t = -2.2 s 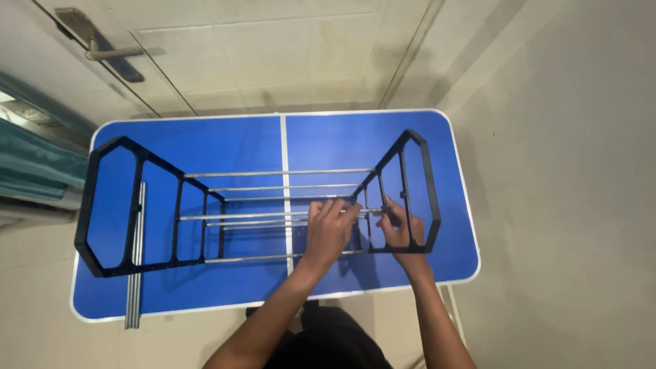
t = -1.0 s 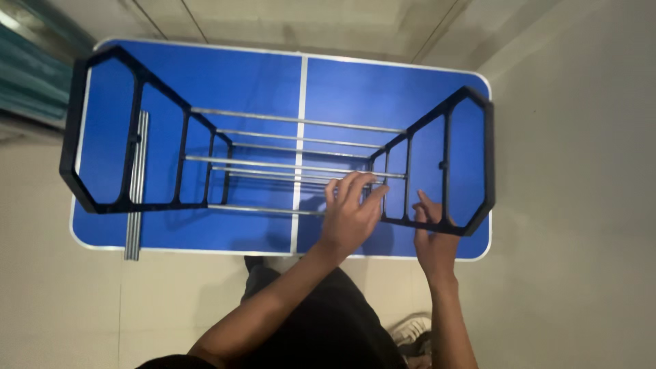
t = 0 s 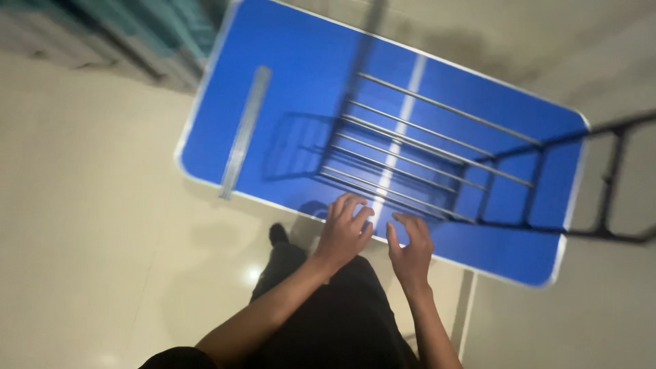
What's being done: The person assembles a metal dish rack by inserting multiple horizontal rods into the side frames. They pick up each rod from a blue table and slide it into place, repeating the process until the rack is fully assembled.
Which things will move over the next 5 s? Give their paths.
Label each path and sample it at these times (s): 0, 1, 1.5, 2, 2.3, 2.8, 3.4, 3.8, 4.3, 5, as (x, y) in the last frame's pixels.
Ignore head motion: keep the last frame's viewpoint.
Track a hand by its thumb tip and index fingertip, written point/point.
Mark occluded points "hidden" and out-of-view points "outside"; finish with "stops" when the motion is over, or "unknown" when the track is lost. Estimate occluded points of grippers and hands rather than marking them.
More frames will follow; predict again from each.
silver metal rod: (241, 131) (241, 131) (227, 144) (215, 144) (193, 143) (194, 174) (224, 193) (275, 192) (342, 203) (405, 192)
left hand: (371, 225)/(372, 212) (206, 187)/(203, 181) (204, 186)/(198, 179) (196, 188)/(191, 182) (168, 188)/(160, 180) (157, 190)/(153, 188) (185, 197)/(183, 190) (212, 194)/(208, 184) (260, 188)/(259, 178) (308, 171)/(305, 149)
right hand: (390, 225)/(395, 216) (216, 183)/(218, 177) (215, 174)/(217, 170) (199, 172)/(202, 167) (180, 165)/(165, 152) (172, 181)/(169, 175) (193, 196)/(193, 190) (248, 196)/(250, 191) (302, 199)/(301, 192) (348, 184)/(339, 171)

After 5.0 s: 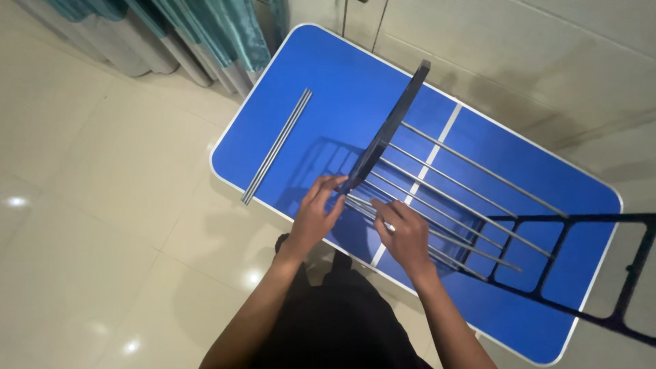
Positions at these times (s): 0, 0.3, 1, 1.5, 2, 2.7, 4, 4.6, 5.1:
silver metal rod: (430, 232) (435, 231) (434, 235) (434, 239) (425, 233) (419, 228) (418, 225) (427, 252) (427, 252)
left hand: (343, 196)/(345, 174) (344, 193)/(345, 175) (342, 192)/(339, 181) (375, 216)/(376, 207) (460, 246)/(472, 235) (498, 262)/(509, 258) (498, 258)/(512, 259) (484, 262)/(494, 248) (413, 243)/(418, 227)
right hand: (378, 215)/(373, 201) (382, 212)/(376, 197) (373, 207)/(367, 193) (400, 221)/(405, 204) (465, 258)/(476, 242) (549, 288)/(556, 283) (546, 284)/(544, 283) (502, 279)/(521, 267) (425, 248)/(435, 230)

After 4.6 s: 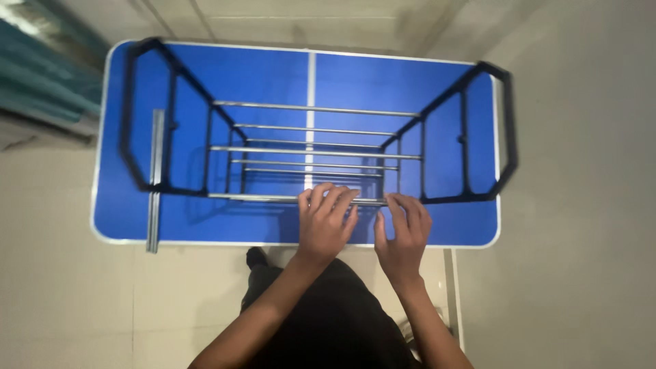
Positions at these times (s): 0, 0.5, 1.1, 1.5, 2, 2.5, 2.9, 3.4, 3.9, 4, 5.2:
silver metal rod: (153, 180) (153, 180) (153, 180) (153, 180) (155, 192) (135, 204) (117, 219) (109, 249) (108, 265) (111, 264) (204, 230)
left hand: (356, 209)/(356, 192) (275, 228)/(269, 212) (132, 253)/(123, 244) (126, 244)/(123, 240) (145, 246)/(134, 242) (122, 253)/(114, 248) (90, 275)/(79, 270) (60, 290)/(51, 285) (62, 285)/(51, 280) (65, 285)/(52, 281) (109, 275)/(95, 267)
right hand: (380, 215)/(388, 197) (295, 224)/(291, 204) (149, 251)/(137, 236) (131, 250)/(123, 236) (132, 249)/(122, 237) (133, 249)/(124, 236) (104, 250)/(87, 239) (93, 260)/(85, 255) (85, 276)/(81, 272) (85, 277)/(84, 272) (174, 246)/(166, 243)

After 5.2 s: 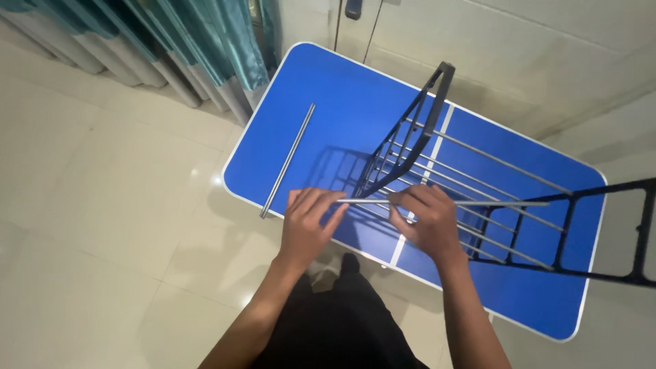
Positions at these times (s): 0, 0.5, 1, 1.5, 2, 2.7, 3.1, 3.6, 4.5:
silver metal rod: (425, 203) (501, 196) (538, 155) (520, 143) (529, 150) (547, 143) (553, 143) (557, 145) (479, 138)
left hand: (344, 207)/(341, 196) (364, 192)/(361, 180) (375, 130)/(375, 123) (400, 109)/(394, 87) (398, 106)/(393, 98) (391, 90)/(393, 71) (486, 140)/(495, 120) (588, 200)/(603, 180) (595, 187)/(599, 183)
right hand: (392, 206)/(392, 201) (425, 193)/(421, 187) (459, 149)/(459, 141) (438, 120)/(438, 107) (434, 118)/(432, 105) (442, 122)/(448, 102) (486, 142)/(501, 119) (626, 212)/outside (642, 193)/(644, 190)

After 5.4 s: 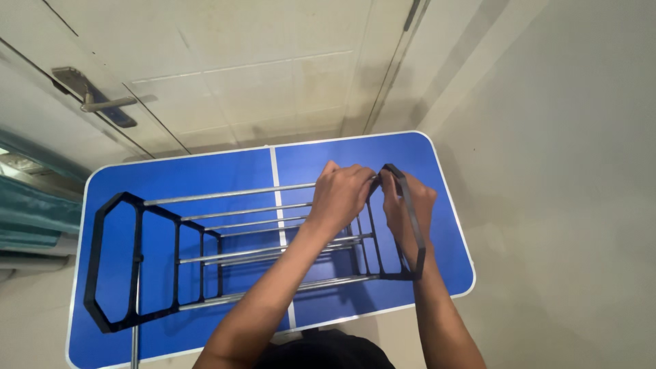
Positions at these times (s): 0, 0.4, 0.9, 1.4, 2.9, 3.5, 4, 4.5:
silver metal rod: (260, 190) (263, 189) (264, 176) stops
silver metal rod: (135, 307) (135, 307) (135, 307) (135, 307) (135, 307) (136, 303) (128, 303) (101, 347)
left hand: (370, 180)/(372, 176) (375, 194)/(376, 172) (377, 245)/(378, 217) (350, 295)/(352, 268) (125, 350)/(121, 339) (138, 356)/(123, 344) (130, 358)/(123, 348) outside
right hand: (385, 170)/(385, 172) (398, 187)/(394, 177) (420, 236)/(413, 220) (394, 293)/(395, 277) (123, 347)/(117, 338) (131, 343)/(124, 335) (120, 346)/(114, 337) (101, 352)/(88, 344)

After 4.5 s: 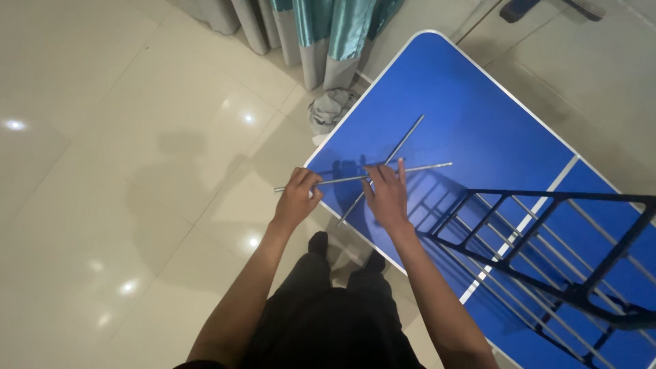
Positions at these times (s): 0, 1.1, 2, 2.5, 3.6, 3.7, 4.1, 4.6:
silver metal rod: (363, 177) (424, 241) (608, 321) outside outside outside (637, 280) (655, 279)
left hand: (316, 188)/(319, 181) (398, 238)/(403, 229) (519, 285)/(529, 276) (553, 250)/(564, 242) (596, 218)/(590, 212) (598, 219)/(594, 208) (584, 228)/(589, 219) (635, 303)/(650, 303)
right hand: (364, 182)/(365, 168) (424, 249)/(427, 240) (552, 306)/(565, 295) (636, 305)/(642, 296) (638, 259)/(648, 249) (630, 258)/(639, 244) (633, 261)/outside (652, 302)/outside

